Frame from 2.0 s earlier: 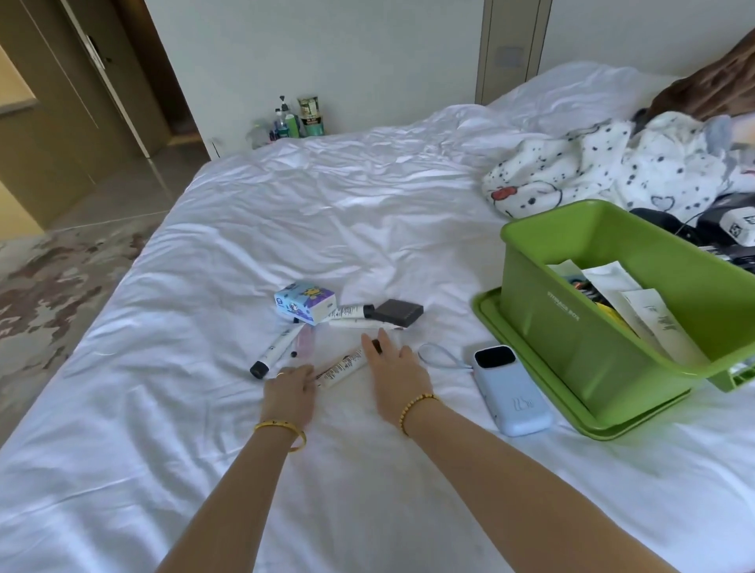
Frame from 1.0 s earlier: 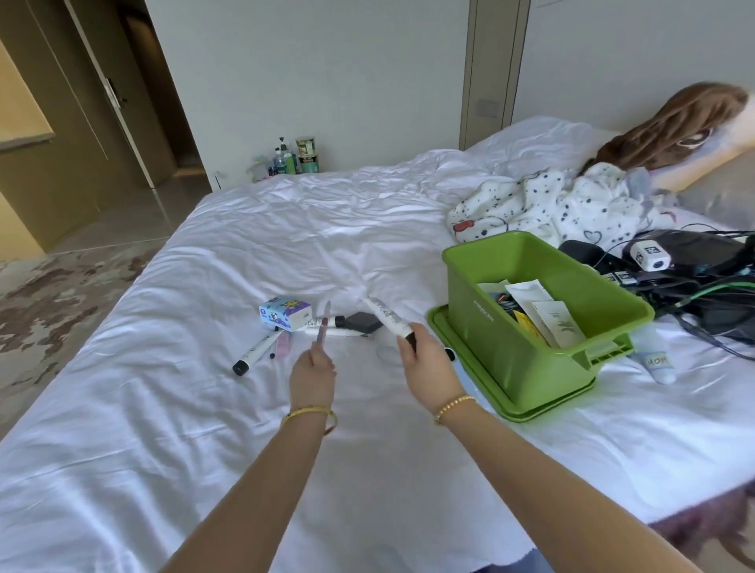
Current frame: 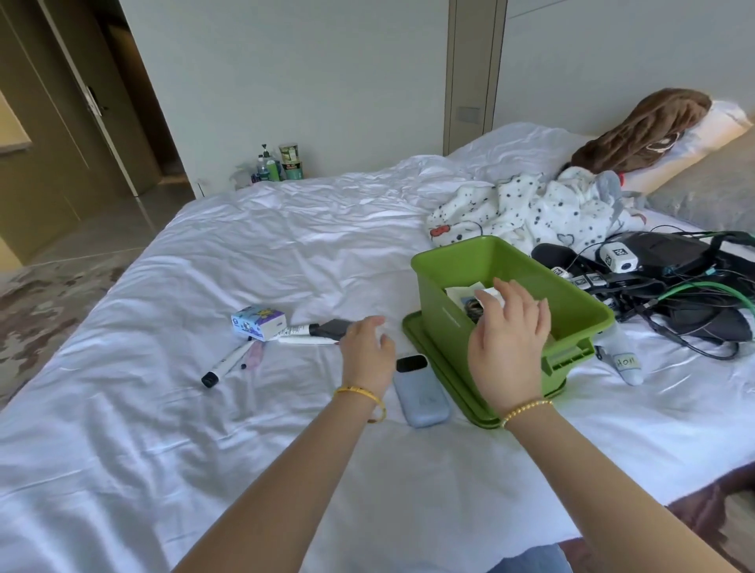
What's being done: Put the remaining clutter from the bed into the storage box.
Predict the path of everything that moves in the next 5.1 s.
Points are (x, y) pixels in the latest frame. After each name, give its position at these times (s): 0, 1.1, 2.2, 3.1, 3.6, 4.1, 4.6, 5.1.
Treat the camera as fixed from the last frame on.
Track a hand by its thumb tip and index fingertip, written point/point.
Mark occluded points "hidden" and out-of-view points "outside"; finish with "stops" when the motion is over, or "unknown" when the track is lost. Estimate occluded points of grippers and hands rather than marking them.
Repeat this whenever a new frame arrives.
white tube with black cap: (226, 364) (227, 360) (296, 306) hidden hidden hidden hidden hidden
thin white pen with black cap: (247, 358) hidden (325, 292) hidden hidden hidden hidden hidden
left hand: (381, 337)/(381, 321) (221, 373)/(216, 369) (291, 326)/(302, 347) (417, 330)/(415, 309) (287, 375)/(281, 351) (284, 357)/(293, 324) (266, 367)/(278, 341) (246, 370)/(249, 368)
right hand: (489, 327)/(480, 299) (236, 365)/(255, 345) (335, 318)/(338, 334) (494, 304)/(486, 285) (340, 371)/(331, 343) (329, 339)/(350, 316) (342, 366)/(333, 330) (331, 351)/(335, 339)

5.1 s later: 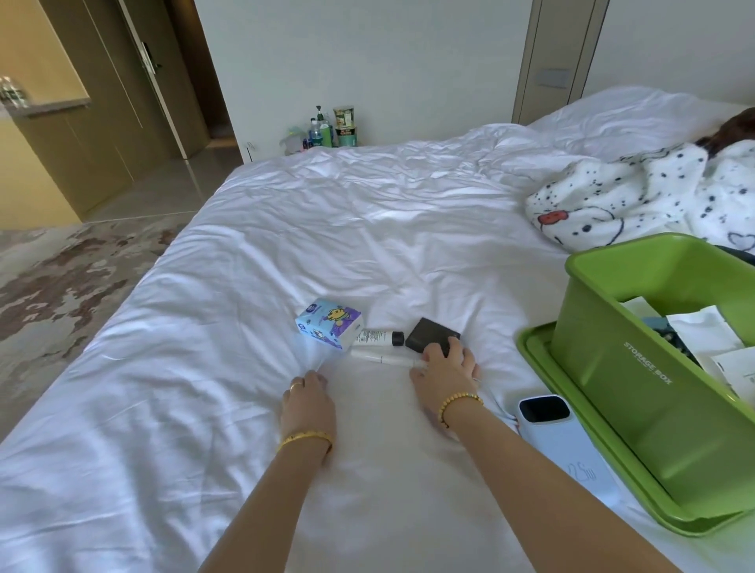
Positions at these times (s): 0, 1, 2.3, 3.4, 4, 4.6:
black square compact: (433, 337) (433, 337) (433, 337) (422, 366) (736, 297) (735, 325)
short white tube with black cap: (377, 338) (377, 338) (377, 338) (389, 380) (655, 322) hidden
small pink bottle: hidden (562, 328) (734, 385) (734, 385) hidden hidden
white cosmetic pen: (385, 358) (643, 312) outside outside hidden hidden
left hand: (315, 385)/(317, 380) (587, 325)/(559, 337) (367, 398)/(371, 355) (391, 390)/(394, 367) (642, 350)/(679, 312) outside/(697, 349)
right hand: (421, 369)/(424, 353) (705, 348)/(668, 323) (443, 376)/(457, 336) (434, 380)/(444, 386) outside outside

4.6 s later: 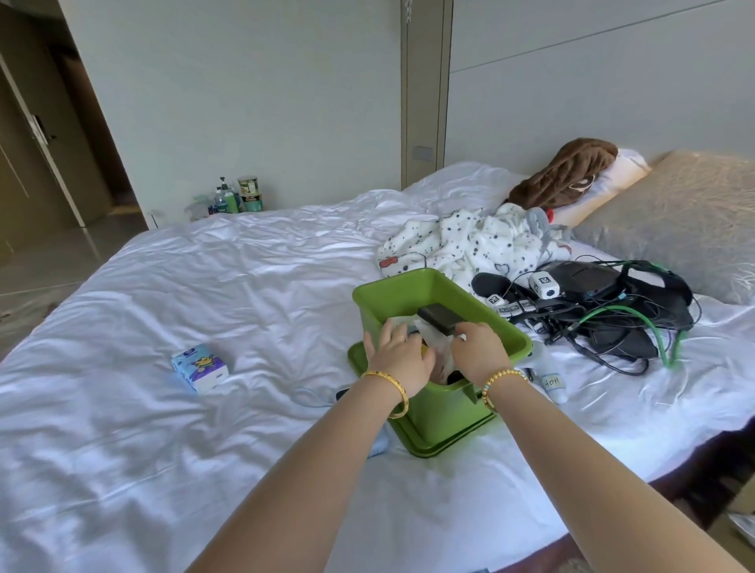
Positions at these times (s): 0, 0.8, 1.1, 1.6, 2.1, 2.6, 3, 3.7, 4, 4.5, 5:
light blue power bank: (375, 439) (355, 412) (343, 410) (275, 394) (278, 387) (282, 383) (407, 292) (448, 340) (452, 343) (452, 334) (202, 401)
blue and purple tissue pack: (199, 367) (199, 367) (199, 367) (193, 366) (202, 359) (195, 332) (282, 305) (407, 289) (427, 293) (406, 304) (48, 478)
left hand: (428, 344)/(418, 335) (241, 416)/(247, 388) (220, 424)/(224, 398) (200, 389)/(183, 378) (222, 370)/(201, 375) (208, 341)/(197, 342) (294, 307)/(286, 310) (396, 290)/(381, 264) (410, 298)/(398, 282) (405, 317)/(394, 327) (399, 336)/(385, 338)
right hand: (462, 340)/(456, 329) (337, 438)/(377, 400) (334, 433)/(364, 387) (267, 413)/(291, 382) (268, 407)/(295, 375) (269, 407)/(284, 388) (403, 316)/(422, 301) (467, 359)/(438, 350) (470, 334)/(445, 319) (470, 338)/(461, 322) (500, 358)/(535, 348)

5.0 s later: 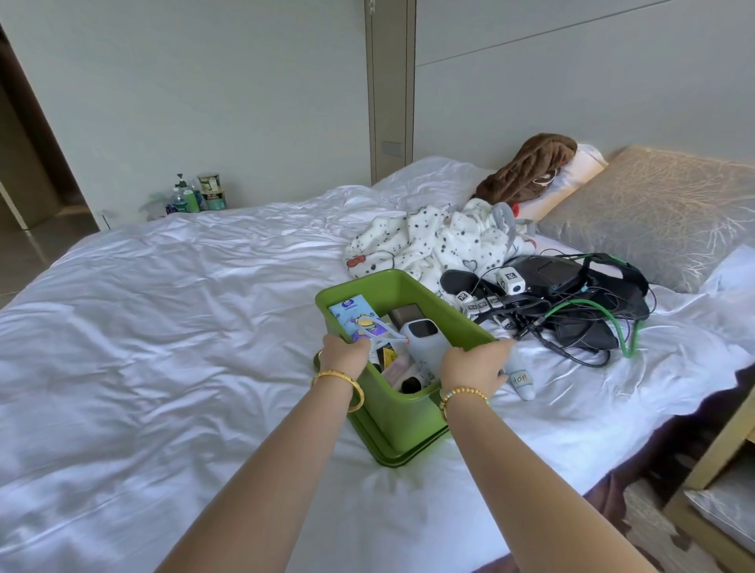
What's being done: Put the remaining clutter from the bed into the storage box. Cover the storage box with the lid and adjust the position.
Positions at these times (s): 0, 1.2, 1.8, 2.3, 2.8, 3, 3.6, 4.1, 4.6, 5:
green storage box: (401, 360) (153, 447) (149, 462) (134, 468) (131, 471) (119, 481) (100, 528) (118, 500) (131, 495) (117, 427)
green box lid: (377, 437) (377, 437) (377, 437) (379, 391) (337, 369) (130, 279) (26, 438) (99, 428) (110, 433) (101, 366)
left hand: (364, 341)/(350, 343) (57, 456)/(48, 475) (11, 455)/(17, 418) outside outside outside outside outside outside outside
right hand: (468, 360)/(502, 347) (249, 406)/(264, 393) (241, 426)/(225, 384) (345, 440)/(354, 414) (344, 396)/(341, 381) (233, 321)/(239, 312) (162, 324)/(189, 303) (243, 386)/(241, 372) (234, 379)/(258, 401) (237, 346)/(244, 367)

